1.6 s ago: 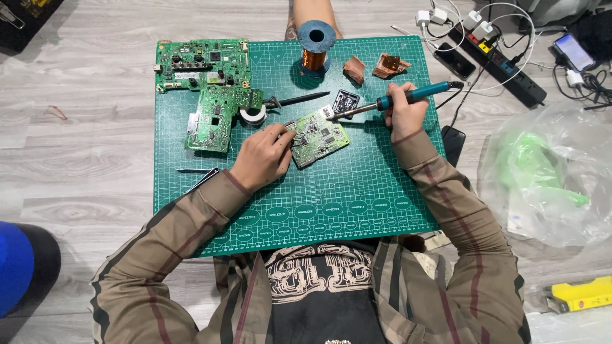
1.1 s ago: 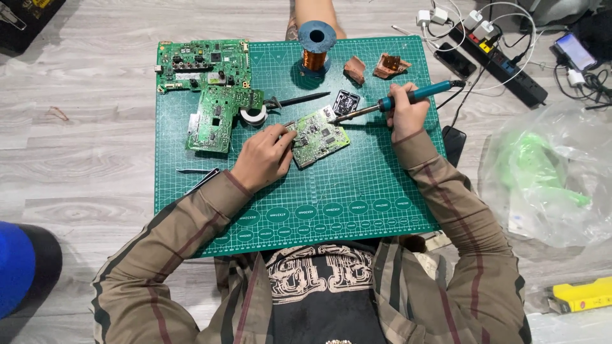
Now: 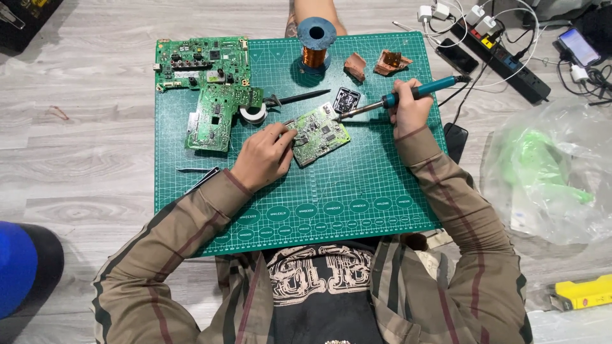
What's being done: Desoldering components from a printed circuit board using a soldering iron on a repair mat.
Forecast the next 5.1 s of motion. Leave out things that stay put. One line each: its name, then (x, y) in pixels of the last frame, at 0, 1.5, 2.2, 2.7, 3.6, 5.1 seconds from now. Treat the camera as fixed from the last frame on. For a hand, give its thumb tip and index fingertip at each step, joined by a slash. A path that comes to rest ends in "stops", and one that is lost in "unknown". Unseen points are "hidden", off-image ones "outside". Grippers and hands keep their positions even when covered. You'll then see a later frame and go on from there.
left hand: (288, 140)/(295, 131) (289, 141)/(294, 133) (289, 141)/(294, 133) (291, 141)/(290, 127) (288, 143)/(285, 138) (286, 146)/(282, 144)
right hand: (399, 81)/(399, 95) (401, 81)/(400, 95) (402, 80)/(401, 94) (409, 77)/(414, 88) (400, 92)/(403, 100) (393, 95)/(398, 103)

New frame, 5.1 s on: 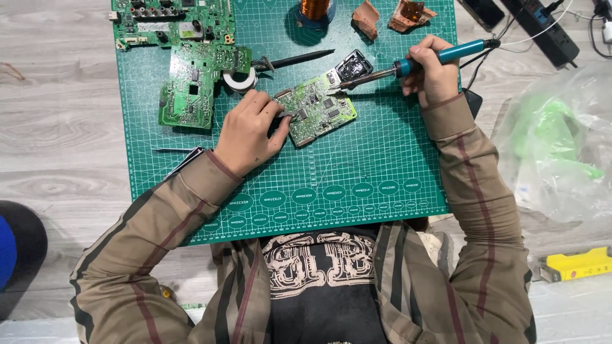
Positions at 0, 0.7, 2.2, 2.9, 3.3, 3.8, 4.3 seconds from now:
left hand: (286, 115)/(280, 113) (285, 116)/(280, 113) (287, 115)/(282, 111) (286, 115)/(282, 111) (287, 115)/(281, 112) (285, 116)/(281, 112) (283, 114)/(282, 92)

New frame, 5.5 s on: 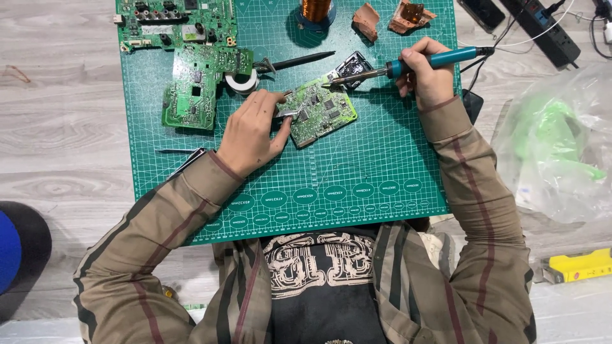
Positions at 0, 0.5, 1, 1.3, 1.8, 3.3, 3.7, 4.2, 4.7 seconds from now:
teal soldering iron: (405, 66) (409, 52) (411, 52) (412, 57) (406, 64) (408, 61) (415, 58) (426, 56) (425, 56)
metal tweezers: (285, 114) (295, 105) (291, 101) (291, 95) (291, 98) (282, 87) (282, 84) (277, 83) (275, 83)
left hand: (286, 116)/(284, 95) (296, 107)/(293, 102) (290, 101)/(292, 94) (287, 98)/(293, 91) (289, 98)/(294, 94) (269, 93)/(274, 86) (269, 88)/(273, 83) (260, 89)/(269, 80) (261, 88)/(269, 79)
right hand: (406, 50)/(409, 59) (411, 34)/(411, 45) (415, 33)/(412, 45) (415, 36)/(413, 51) (406, 41)/(405, 55) (411, 38)/(408, 54) (423, 34)/(417, 50) (439, 25)/(433, 44) (437, 25)/(434, 45)

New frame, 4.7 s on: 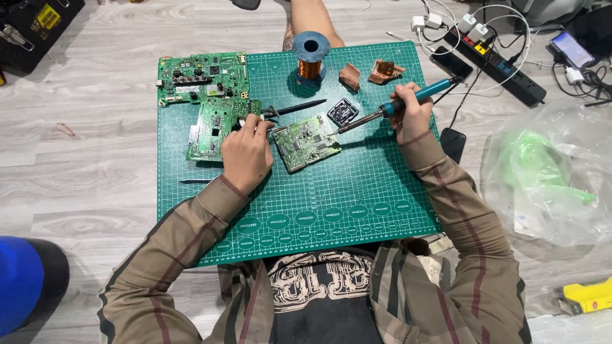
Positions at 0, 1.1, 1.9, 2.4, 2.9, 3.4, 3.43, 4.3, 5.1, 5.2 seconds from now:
small green rectangular circuit board: (307, 142) (307, 142) (306, 141) (305, 142) (306, 142) (315, 156) stops
metal tweezers: (274, 130) (274, 131) (272, 131) (273, 131) (274, 131) (282, 158) (282, 159) (283, 159) (285, 148) (285, 148)
left hand: (263, 134)/(270, 127) (261, 138)/(267, 132) (260, 139)/(266, 130) (259, 139)/(267, 128) (262, 137)/(267, 129) (276, 150)/(271, 149) (278, 152)/(272, 151) (279, 150)/(274, 150) (279, 150)/(277, 139) (279, 148)/(278, 140)

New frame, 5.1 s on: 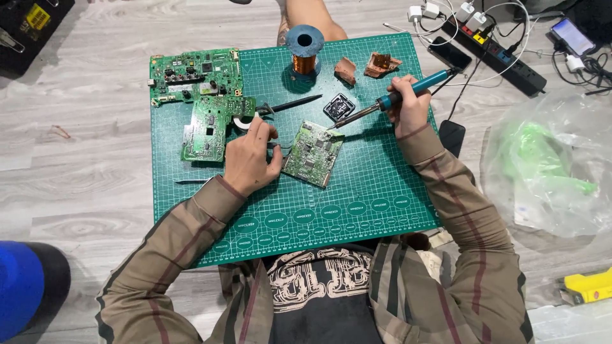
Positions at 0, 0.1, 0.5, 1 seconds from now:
teal soldering iron: (393, 99) (390, 101) (383, 103) (376, 105)
right hand: (398, 77)/(397, 91) (395, 79)/(394, 93) (386, 83)/(383, 98) (378, 86)/(375, 100)

